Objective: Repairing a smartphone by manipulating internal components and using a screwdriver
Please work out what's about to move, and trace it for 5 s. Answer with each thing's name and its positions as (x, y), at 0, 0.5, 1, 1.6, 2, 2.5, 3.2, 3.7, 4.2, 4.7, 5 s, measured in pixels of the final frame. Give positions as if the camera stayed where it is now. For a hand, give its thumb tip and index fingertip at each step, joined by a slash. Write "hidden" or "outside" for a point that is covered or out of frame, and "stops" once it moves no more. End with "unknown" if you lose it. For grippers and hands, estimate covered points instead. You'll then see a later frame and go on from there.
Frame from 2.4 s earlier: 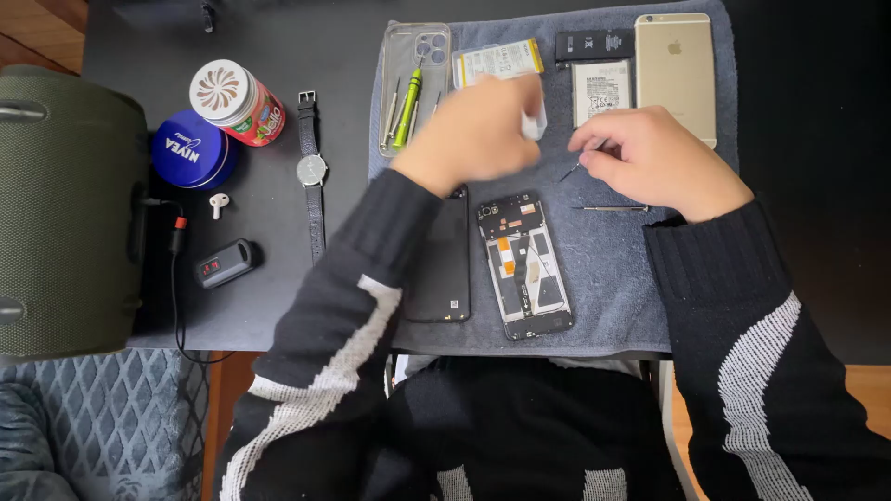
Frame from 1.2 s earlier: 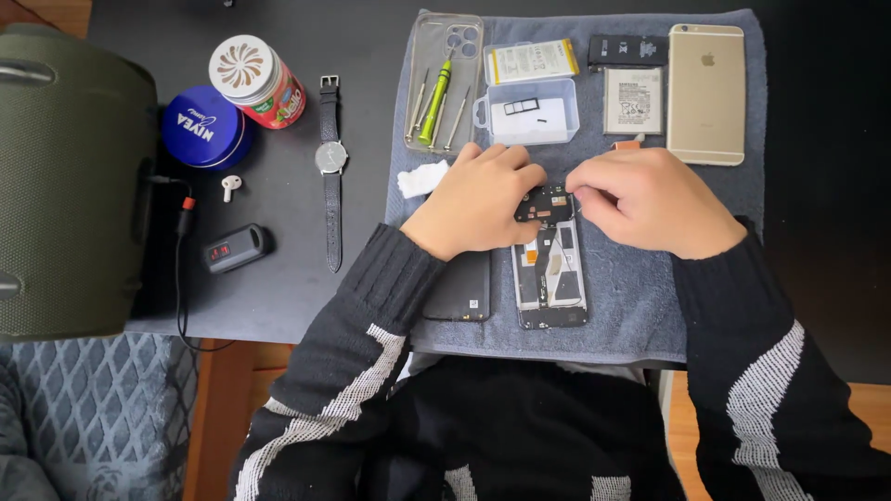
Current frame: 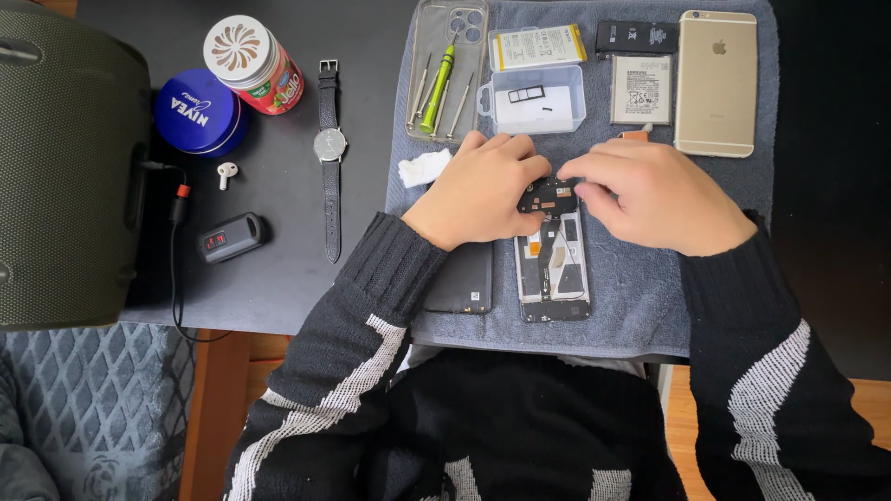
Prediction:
thin silver precision screwdriver: hidden hidden hidden hidden (601, 175) (601, 181) (605, 181) (606, 181) (605, 173) (614, 150) (609, 157)
left hand: (539, 218)/(535, 183) (538, 217)/(534, 185) (539, 217)/(536, 181) (539, 217)/(536, 182) (541, 217)/(535, 183) (539, 218)/(536, 183) (540, 216)/(536, 182) (539, 217)/(537, 182) (566, 215)/(558, 184) (519, 114)/(522, 114) (519, 120)/(527, 104)
right hand: (582, 180)/(567, 180) (591, 176)/(571, 184) (592, 172)/(579, 188) (590, 170)/(584, 188) (597, 187)/(574, 188) (596, 184)/(577, 183) (603, 184)/(584, 184) (606, 185)/(587, 185) (603, 171)/(590, 171) (625, 142)/(614, 143) (614, 151)/(601, 157)

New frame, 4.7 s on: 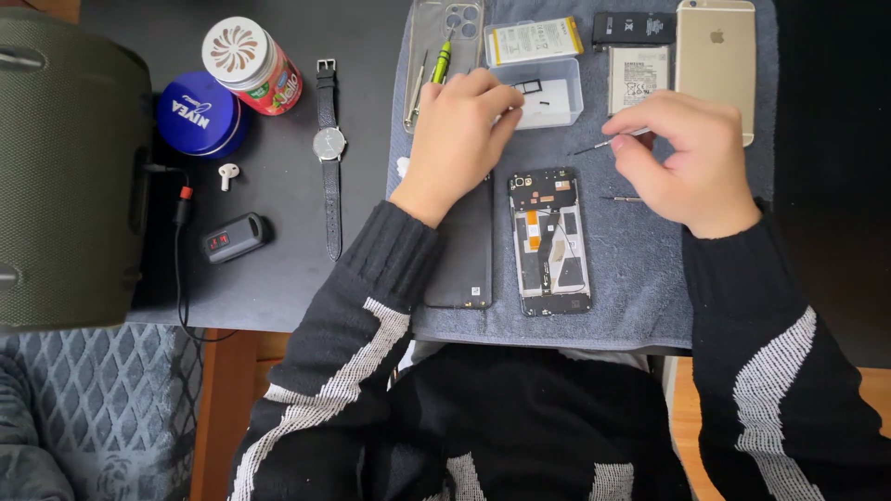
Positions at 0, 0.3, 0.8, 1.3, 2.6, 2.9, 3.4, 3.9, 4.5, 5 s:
left hand: (514, 109)/(518, 109) (515, 115)/(523, 98) (531, 214)/(522, 176) stops
right hand: (621, 134)/(609, 135) (610, 142)/(597, 149) (574, 178)/(567, 191) (561, 173)/(574, 193) (559, 179)/(567, 195) (566, 184)/(544, 183) (571, 177)/(556, 188) stops

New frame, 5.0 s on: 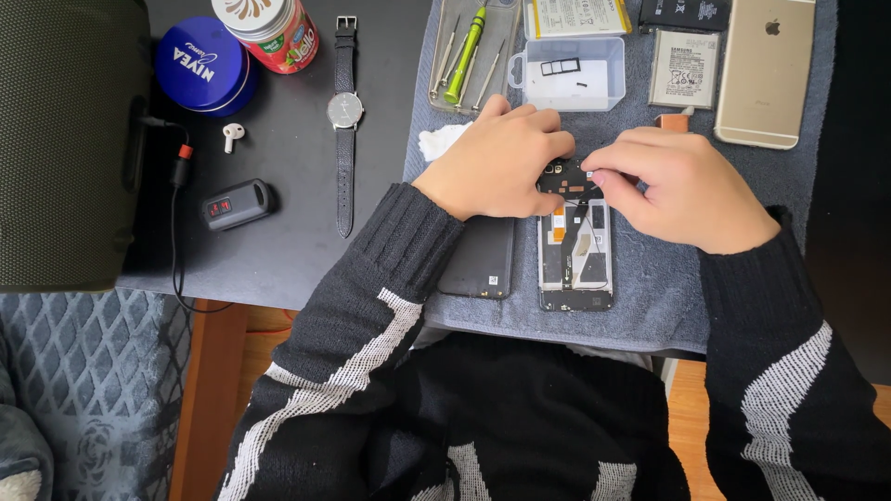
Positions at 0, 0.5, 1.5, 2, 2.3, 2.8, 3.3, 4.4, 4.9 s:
left hand: (557, 201)/(549, 168) (558, 199)/(546, 169) (557, 202)/(549, 167) (556, 198)/(544, 169) (555, 202)/(550, 170) (539, 203)/(547, 169) stops
right hand: (606, 168)/(593, 177) (598, 176)/(598, 184) (602, 174)/(590, 173) (606, 175)/(587, 171) (605, 177)/(589, 172) (603, 172)/(593, 180) (611, 161)/(604, 178) (561, 165)/(564, 179) (568, 171)/(548, 171)

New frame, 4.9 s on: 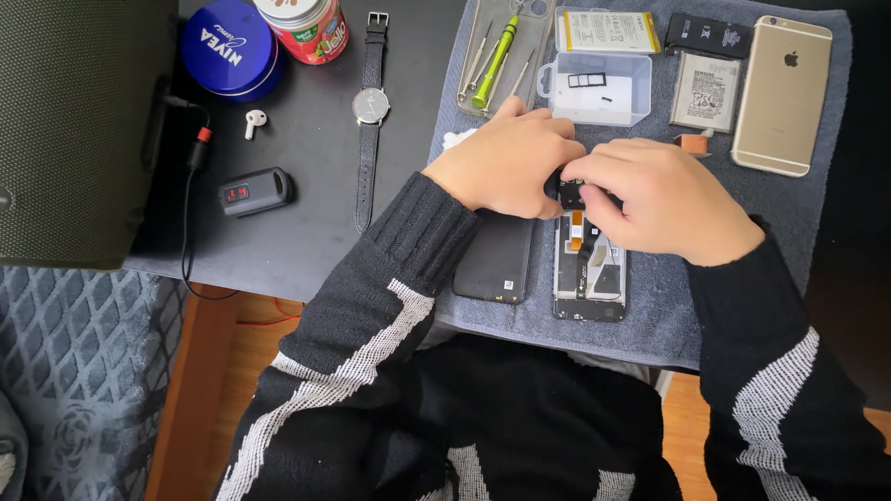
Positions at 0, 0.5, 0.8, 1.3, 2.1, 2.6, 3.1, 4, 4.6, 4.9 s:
right hand: (591, 183)/(570, 181) (591, 183)/(571, 179) (587, 179)/(576, 187) (581, 183)/(578, 188) (582, 184)/(581, 189) (591, 183)/(577, 180) (590, 186)/(574, 181) (596, 188)/(571, 183) (590, 184)/(583, 195) (592, 191)/(570, 189)

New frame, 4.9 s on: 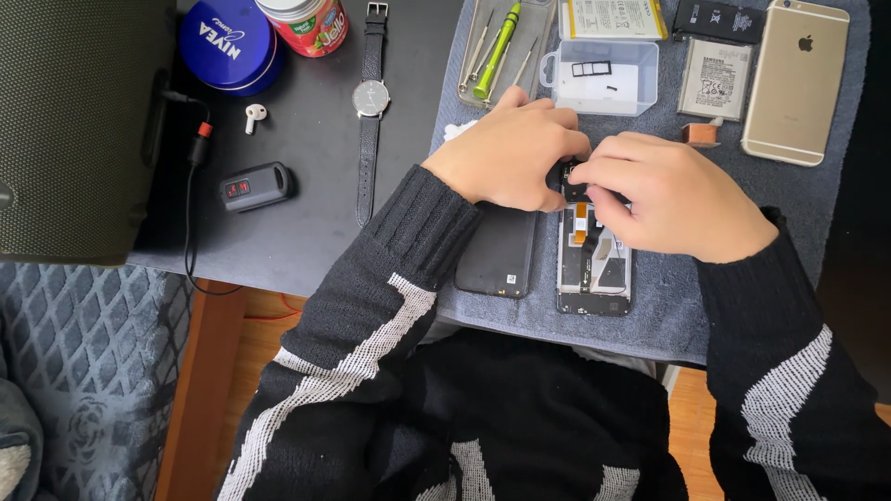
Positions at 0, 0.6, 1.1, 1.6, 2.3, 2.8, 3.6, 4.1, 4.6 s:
thin silver precision screwdriver: hidden (608, 168) (613, 167) (615, 145) (599, 146) hidden hidden hidden hidden
left hand: (565, 204)/(560, 176) (563, 206)/(557, 175) (563, 205)/(563, 172) (557, 196)/(560, 169) (558, 197)/(557, 168) (550, 190)/(544, 170) (568, 208)/(554, 169) (566, 210)/(553, 166) (577, 210)/(572, 153)
right hand: (597, 183)/(573, 181) (599, 172)/(582, 168) (608, 170)/(589, 166) (618, 140)/(602, 131) (605, 146)/(598, 153) (589, 131)/(557, 108) (581, 135)/(561, 123) (598, 137)/(560, 125) (600, 143)/(569, 125)

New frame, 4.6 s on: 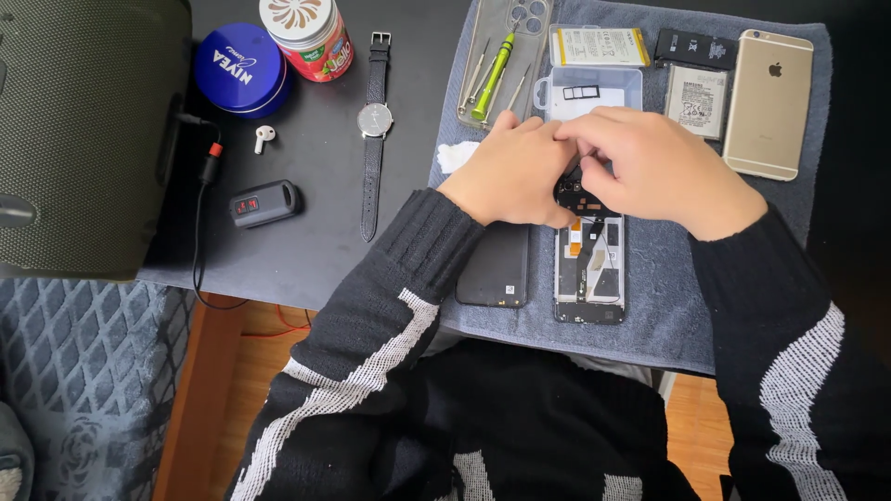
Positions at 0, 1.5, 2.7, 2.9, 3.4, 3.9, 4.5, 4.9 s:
black motherboard cover plate: (583, 198) (595, 193) (621, 173) (622, 174) (630, 178) (636, 183) (635, 162) (630, 167)
left hand: (571, 222)/(565, 169) (577, 211)/(551, 188) (595, 166)/(596, 158) (596, 171)/(598, 159) (622, 198)/(575, 175) (587, 168)/(603, 179) (595, 158)/(600, 158) (592, 159)/(596, 166)
right hand: (591, 160)/(561, 143) (673, 171)/(667, 167) (639, 170)/(637, 165) (644, 168)/(639, 165) (647, 176)/(640, 176) (661, 169)/(648, 171) (682, 204)/(670, 125) (652, 162)/(646, 139)

